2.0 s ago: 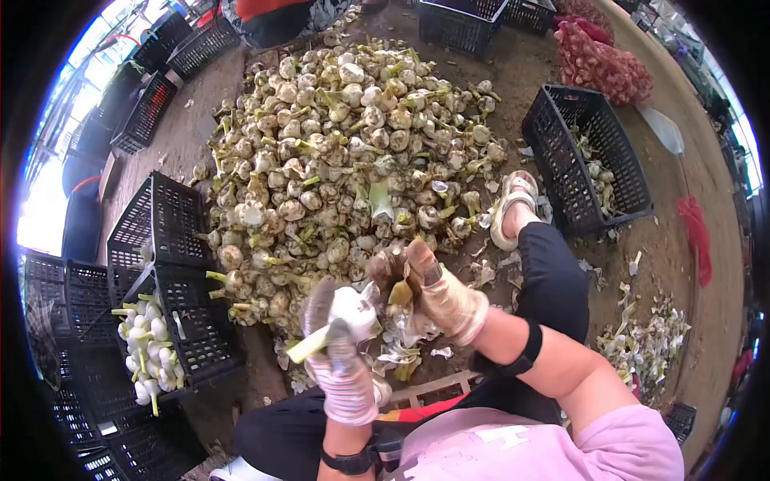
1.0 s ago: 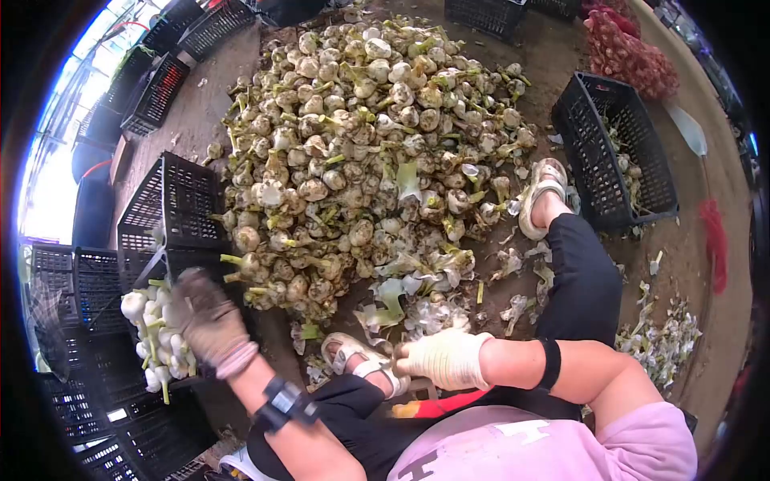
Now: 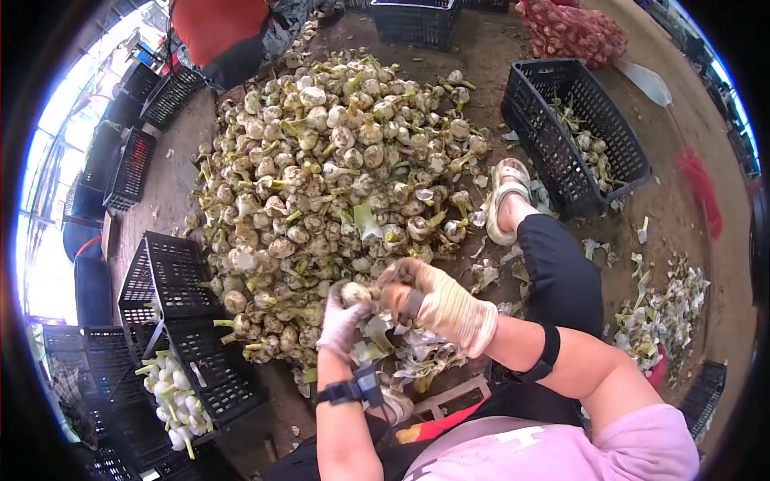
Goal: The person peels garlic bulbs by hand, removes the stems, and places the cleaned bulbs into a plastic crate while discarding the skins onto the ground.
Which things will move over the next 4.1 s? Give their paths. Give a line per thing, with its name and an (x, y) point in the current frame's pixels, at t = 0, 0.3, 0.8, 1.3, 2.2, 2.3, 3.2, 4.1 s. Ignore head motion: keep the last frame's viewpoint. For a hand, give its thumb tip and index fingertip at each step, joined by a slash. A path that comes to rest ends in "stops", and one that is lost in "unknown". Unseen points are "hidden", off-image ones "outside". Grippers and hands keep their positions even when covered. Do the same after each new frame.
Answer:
garlic bulb with stem: (355, 296) (345, 348) (369, 396) (345, 372) (287, 401) (284, 401) (277, 377) hidden
left hand: (369, 303)/(352, 282) (386, 358)/(324, 322) (393, 389)/(353, 390) (317, 376)/(330, 343) (262, 390)/(267, 354) (259, 390)/(265, 354) (256, 383)/(270, 359) (278, 306)/(270, 292)
right hand: (384, 297)/(379, 288) (381, 318)/(367, 326) (380, 367)/(362, 356) (373, 369)/(357, 367) (388, 339)/(367, 313) (421, 355)/(396, 325) (396, 350)/(386, 336) (401, 365)/(379, 347)

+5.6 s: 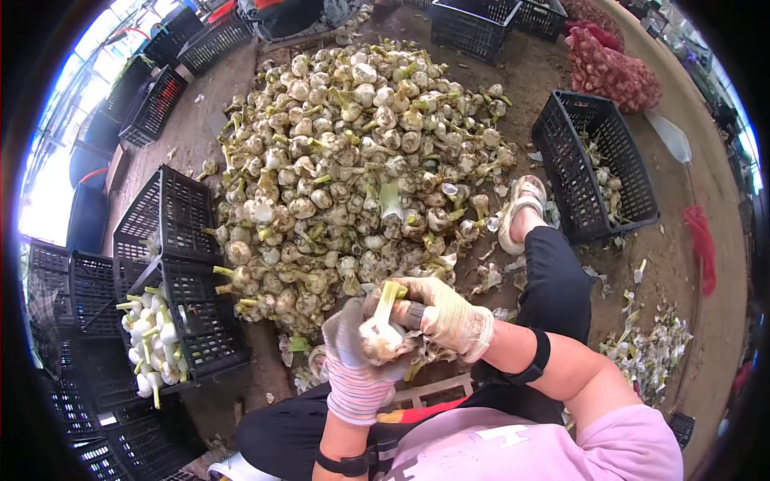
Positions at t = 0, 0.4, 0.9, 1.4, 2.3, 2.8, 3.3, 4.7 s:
garlic bulb with stem: (381, 339) (361, 317) (345, 337) (287, 316) hidden hidden hidden hidden
large garlic bulb with stem: hidden hidden hidden hidden hidden hidden (379, 313) (349, 324)
left hand: (395, 340)/(345, 300) (359, 325)/(342, 306) (311, 330)/(335, 327) (255, 323)/(268, 317) (302, 274)/(298, 265) (327, 297)/(311, 278) (360, 333)/(363, 275) (389, 335)/(344, 302)
right hand: (389, 313)/(370, 311) (397, 322)/(383, 321) (402, 388)/(387, 375) (428, 343)/(420, 330) (366, 344)/(359, 332) (385, 309)/(370, 298) (399, 274)/(369, 283) (399, 308)/(379, 301)

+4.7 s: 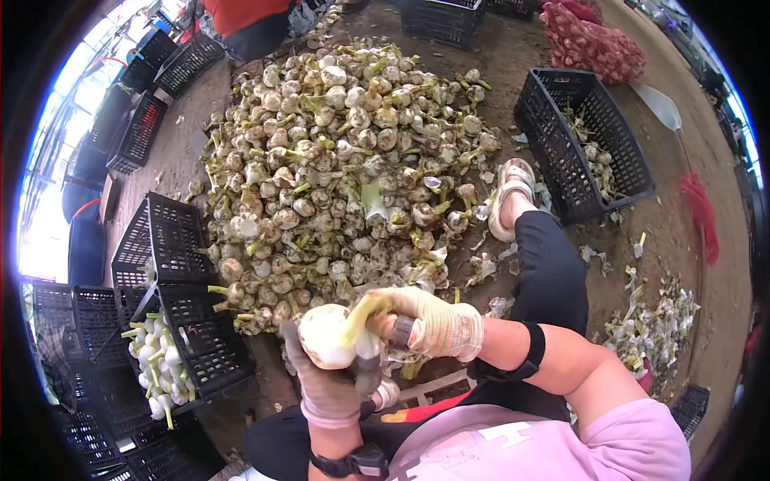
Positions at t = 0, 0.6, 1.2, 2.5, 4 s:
large garlic bulb with stem: (328, 335) (332, 363) (358, 345) (352, 329) (157, 330)
left hand: (367, 344)/(324, 313) (294, 348)/(329, 318) (353, 335)/(331, 298) (306, 333)/(314, 293) (349, 295)/(346, 285)
right hand: (373, 316)/(356, 310) (408, 273)/(394, 273) (405, 356)/(387, 340) (360, 328)/(348, 311) (407, 331)/(386, 310)

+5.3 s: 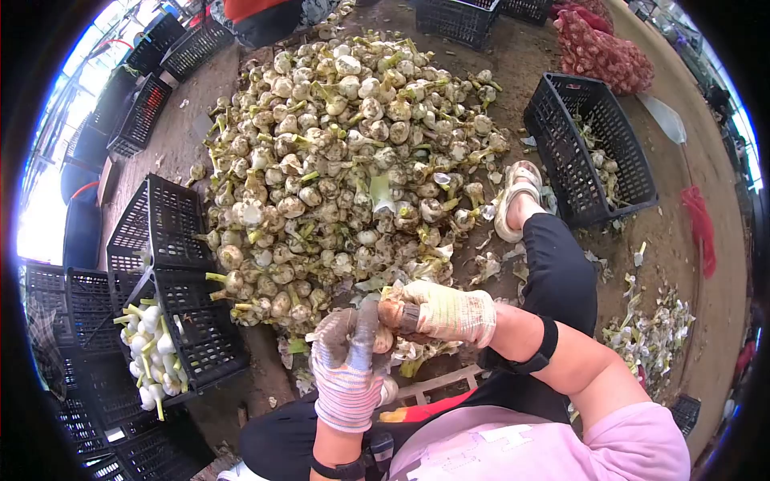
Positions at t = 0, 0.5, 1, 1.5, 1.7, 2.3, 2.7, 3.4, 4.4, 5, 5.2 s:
small garlic bulb with stem: (377, 337) (343, 336) (366, 328) (367, 329) (362, 328) (359, 322) (374, 326) (382, 333) (331, 319) (348, 330) (341, 330)
left hand: (379, 344)/(375, 309) (329, 348)/(349, 303) (379, 333)/(365, 301) (399, 342)/(352, 298) (385, 354)/(341, 295) (318, 326)/(349, 281) (383, 317)/(364, 303) (380, 336)/(373, 310) (313, 318)/(321, 302) (312, 322)/(312, 326) (317, 323)/(316, 331)
right hand: (377, 317)/(381, 337) (402, 327)/(394, 337) (379, 320)/(371, 310) (389, 314)/(379, 311) (392, 318)/(373, 316) (391, 311)/(374, 306) (388, 311)/(379, 305) (405, 361)/(397, 345) (376, 333)/(376, 302) (366, 313)/(362, 304) (372, 353)/(377, 322)

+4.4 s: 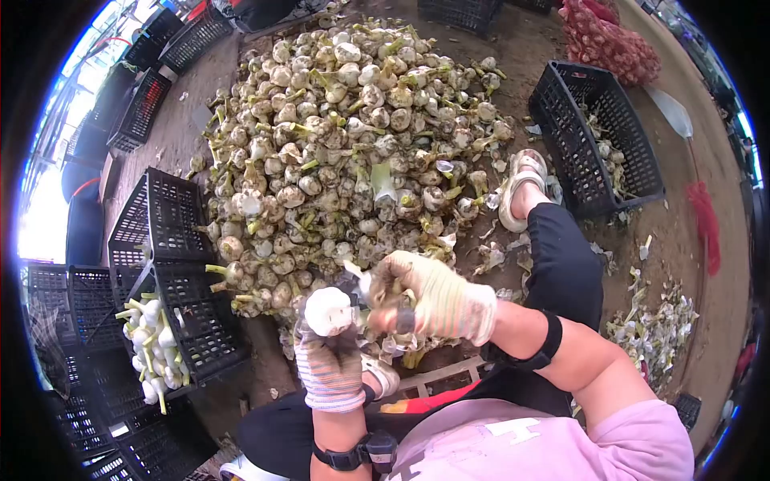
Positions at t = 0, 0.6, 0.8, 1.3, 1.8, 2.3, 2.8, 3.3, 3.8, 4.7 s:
small garlic bulb with stem: (328, 311) (345, 323) (337, 323) (353, 330) (291, 334) (103, 250) hidden hidden hidden hidden
garlic bulb with long stem: hidden hidden hidden hidden hidden hidden hidden (316, 288) (356, 321) (330, 318)
left hand: (310, 311)/(318, 294) (308, 315)/(309, 319) (312, 316)/(312, 325) (319, 324)/(322, 337) (248, 330)/(268, 327) (107, 289)/(115, 276) (323, 298)/(295, 287) (331, 284)/(303, 277) (378, 320)/(337, 294) (315, 319)/(310, 291)
right hand: (373, 327)/(374, 294) (363, 307)/(359, 296) (370, 347)/(375, 315) (379, 334)/(375, 323) (386, 326)/(355, 306) (363, 361)/(372, 338) (378, 339)/(362, 327) (380, 292)/(371, 260) (364, 299)/(349, 297) (361, 320)/(345, 317)

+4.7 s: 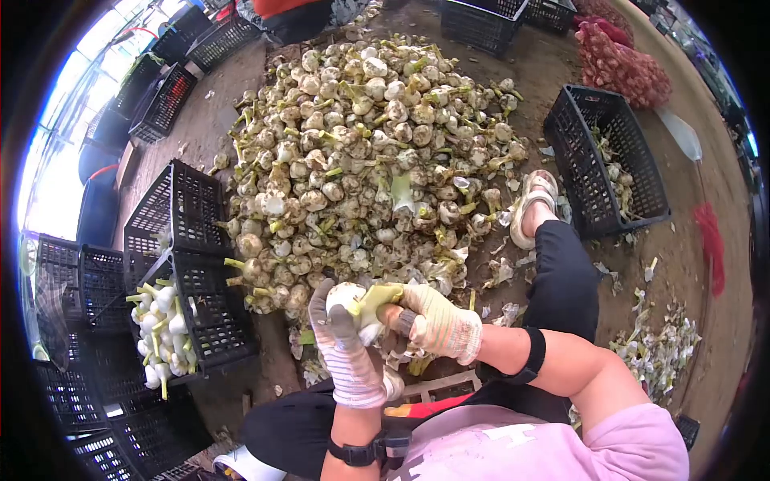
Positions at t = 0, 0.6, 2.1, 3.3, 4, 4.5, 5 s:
garlic bulb with long stem: (351, 310) (365, 326) (356, 331) (350, 334) (169, 338) (171, 295) (171, 295)
left hand: (339, 308)/(334, 285) (347, 327)/(356, 289) (323, 306)/(340, 275) (329, 311)/(353, 292) (152, 341)/(162, 322) (341, 307)/(335, 296) (387, 309)/(379, 275)
right hand: (380, 313)/(365, 312) (419, 292)/(395, 302) (382, 325)/(375, 297) (375, 341)/(363, 329) (404, 353)/(397, 339) (416, 327)/(395, 303) (411, 328)/(407, 309)

